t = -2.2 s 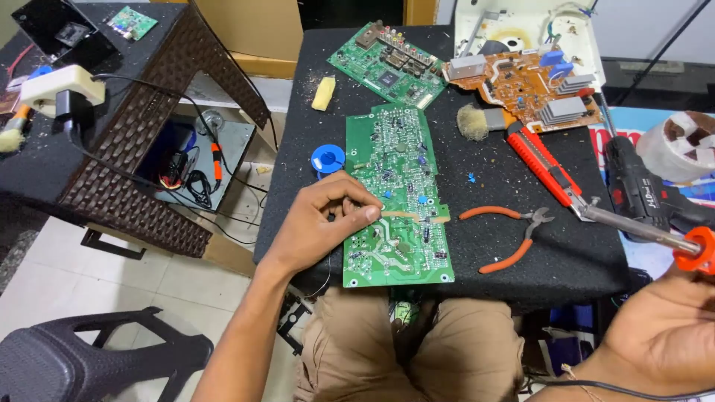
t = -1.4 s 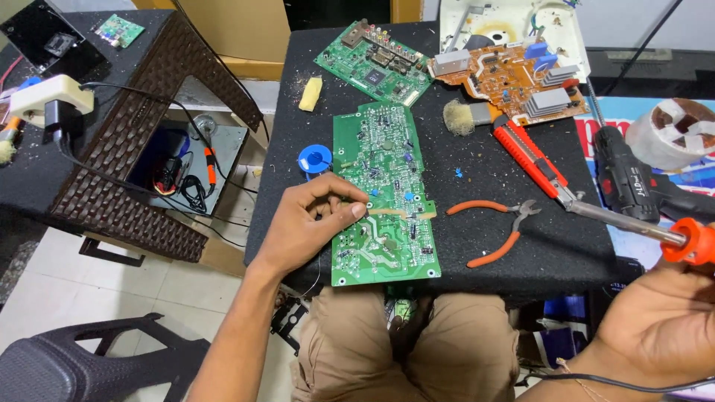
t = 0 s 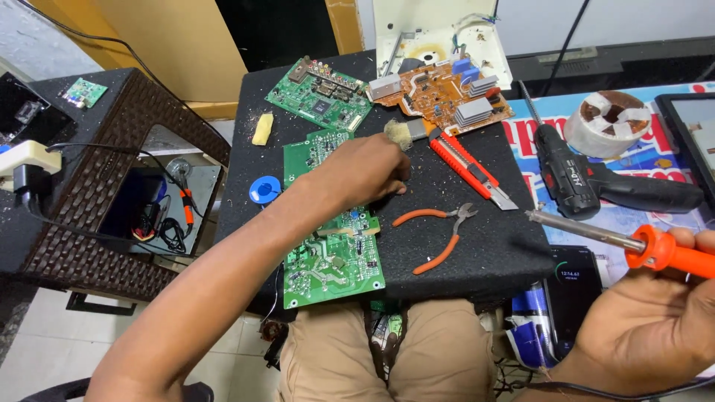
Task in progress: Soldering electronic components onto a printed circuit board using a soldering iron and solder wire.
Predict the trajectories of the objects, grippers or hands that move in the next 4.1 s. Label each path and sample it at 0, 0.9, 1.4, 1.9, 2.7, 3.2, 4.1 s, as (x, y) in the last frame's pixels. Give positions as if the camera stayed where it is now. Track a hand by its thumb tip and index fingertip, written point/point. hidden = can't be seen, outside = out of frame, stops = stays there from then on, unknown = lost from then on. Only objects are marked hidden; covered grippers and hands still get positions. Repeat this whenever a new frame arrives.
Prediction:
orange soldering iron: (652, 249) (656, 241) (592, 233) (591, 233) (591, 233) (599, 243) (577, 238)
small blue capacitor: (382, 188) (382, 188) (382, 188) (382, 188) hidden hidden (236, 260)
left hand: (399, 192)/(399, 183) (310, 192)/(308, 187) (251, 243)/(260, 229) (259, 252)/(265, 241) (261, 252)/(257, 254) (277, 260)/(270, 259) (237, 263)/(244, 250)
right hand: outside (698, 292)/(702, 258) (612, 250)/(623, 260) unknown

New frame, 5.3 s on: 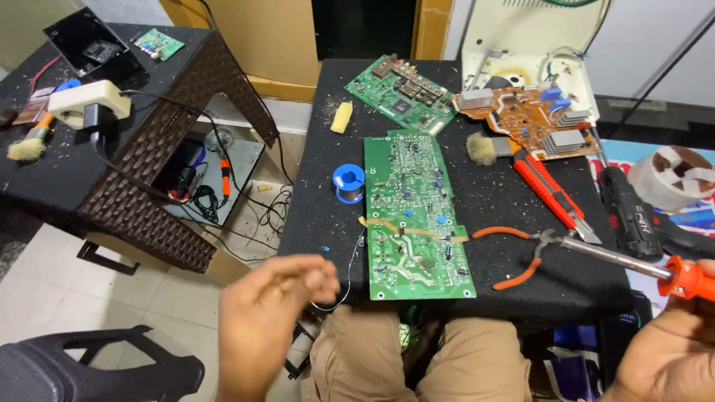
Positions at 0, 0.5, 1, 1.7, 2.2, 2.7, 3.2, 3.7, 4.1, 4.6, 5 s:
orange soldering iron: (681, 278) (678, 279) (631, 270) (606, 268) (556, 261) (535, 238) (516, 238) (500, 234) (499, 230) (483, 208) (472, 203)
right hand: outside outside (691, 291)/(677, 264) (656, 285)/(661, 258) (581, 265)/(594, 239) (547, 236)/(573, 195) (517, 235)/(567, 196) (497, 232)/(542, 191) (493, 224)/(537, 185) (478, 197)/(509, 161) (463, 191)/(496, 153)

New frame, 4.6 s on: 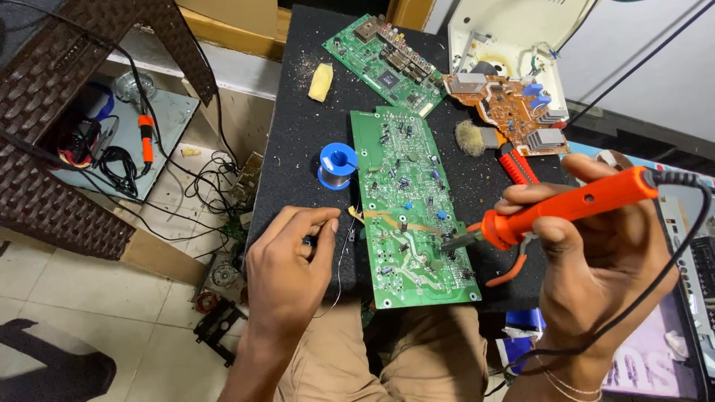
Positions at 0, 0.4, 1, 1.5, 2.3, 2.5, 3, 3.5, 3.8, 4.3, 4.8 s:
orange soldering iron: (541, 217) (532, 211) (532, 207) (527, 211) (533, 220) (532, 222) (532, 242) (531, 275) (528, 293) (535, 303) (558, 289)
right hand: (545, 206)/(573, 165) (535, 198)/(561, 154) (526, 188)/(548, 180) (515, 195)/(564, 195) (534, 205)/(565, 194) (535, 209)/(563, 189) (531, 234)/(559, 212) (527, 281)/(551, 259) (529, 308)/(543, 282) (543, 319)/(553, 297) (573, 307)/(596, 277)

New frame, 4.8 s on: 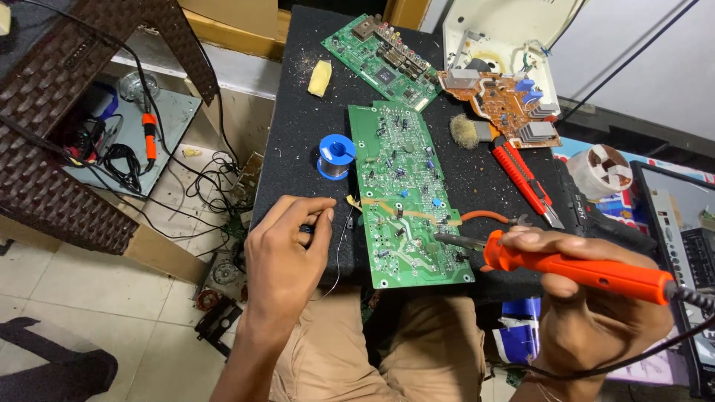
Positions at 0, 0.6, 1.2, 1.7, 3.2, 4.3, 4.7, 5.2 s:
orange soldering iron: (541, 261) (535, 250) (532, 246) (521, 229) (508, 201) (513, 167) (509, 161) (510, 168)
right hand: (553, 276)/(576, 250) (544, 262)/(567, 237) (533, 242)/(553, 232) (512, 222)/(523, 212) (492, 194)/(501, 187) (511, 160)/(515, 147) (508, 148)/(504, 139) (495, 152)/(515, 144)

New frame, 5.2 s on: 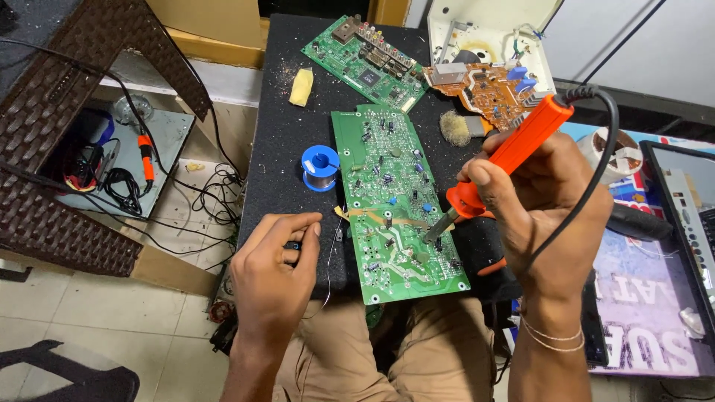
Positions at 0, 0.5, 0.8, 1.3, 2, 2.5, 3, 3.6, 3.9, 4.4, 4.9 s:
orange soldering iron: (492, 174) (495, 174) (495, 172) (499, 181) (501, 181) (499, 180) (486, 201) (510, 204) (510, 200) (507, 201) (524, 208)
left hand: (311, 228)/(320, 217) (312, 230)/(319, 219) (313, 231)/(320, 219) (312, 230)/(319, 218) (311, 229)/(318, 218) (311, 230)/(318, 219) (312, 230)/(318, 220) (312, 229)/(318, 216) (312, 229)/(319, 217) (313, 231)/(321, 218) (325, 235)/(331, 221)
right hand: (474, 159)/(496, 147) (490, 166)/(488, 150) (483, 152)/(495, 149) (493, 163)/(499, 158) (494, 166)/(498, 158) (485, 159)/(502, 160) (479, 201)/(468, 186) (511, 200)/(500, 185) (512, 198)/(501, 181) (507, 198)/(499, 179) (530, 201)/(518, 184)

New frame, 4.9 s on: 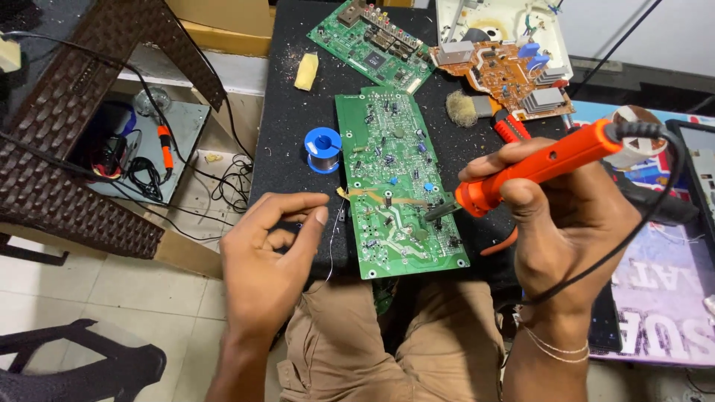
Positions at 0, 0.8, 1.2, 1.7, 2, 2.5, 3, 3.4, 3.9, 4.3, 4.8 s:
orange soldering iron: (514, 179) (658, 259) (657, 267) (657, 266) (654, 260) (557, 186) (532, 189) (524, 184) (494, 168) (477, 159) (485, 166)
left hand: (322, 211)/(328, 198) (439, 225)/(453, 205) (438, 224)/(459, 203) (441, 223)/(467, 201) (444, 217)/(465, 194) (412, 205)/(422, 184) (405, 207)/(417, 188) (408, 207)/(418, 190) (408, 201)/(416, 187) (405, 202)/(416, 187) (402, 203)/(413, 187)
right hand: (517, 170)/(510, 156) outside/(699, 245) outside outside outside (572, 187)/(549, 165) (540, 187)/(532, 168) (527, 177)/(523, 160) (475, 154)/(494, 145) (445, 150)/(469, 140) (469, 160)/(466, 146)

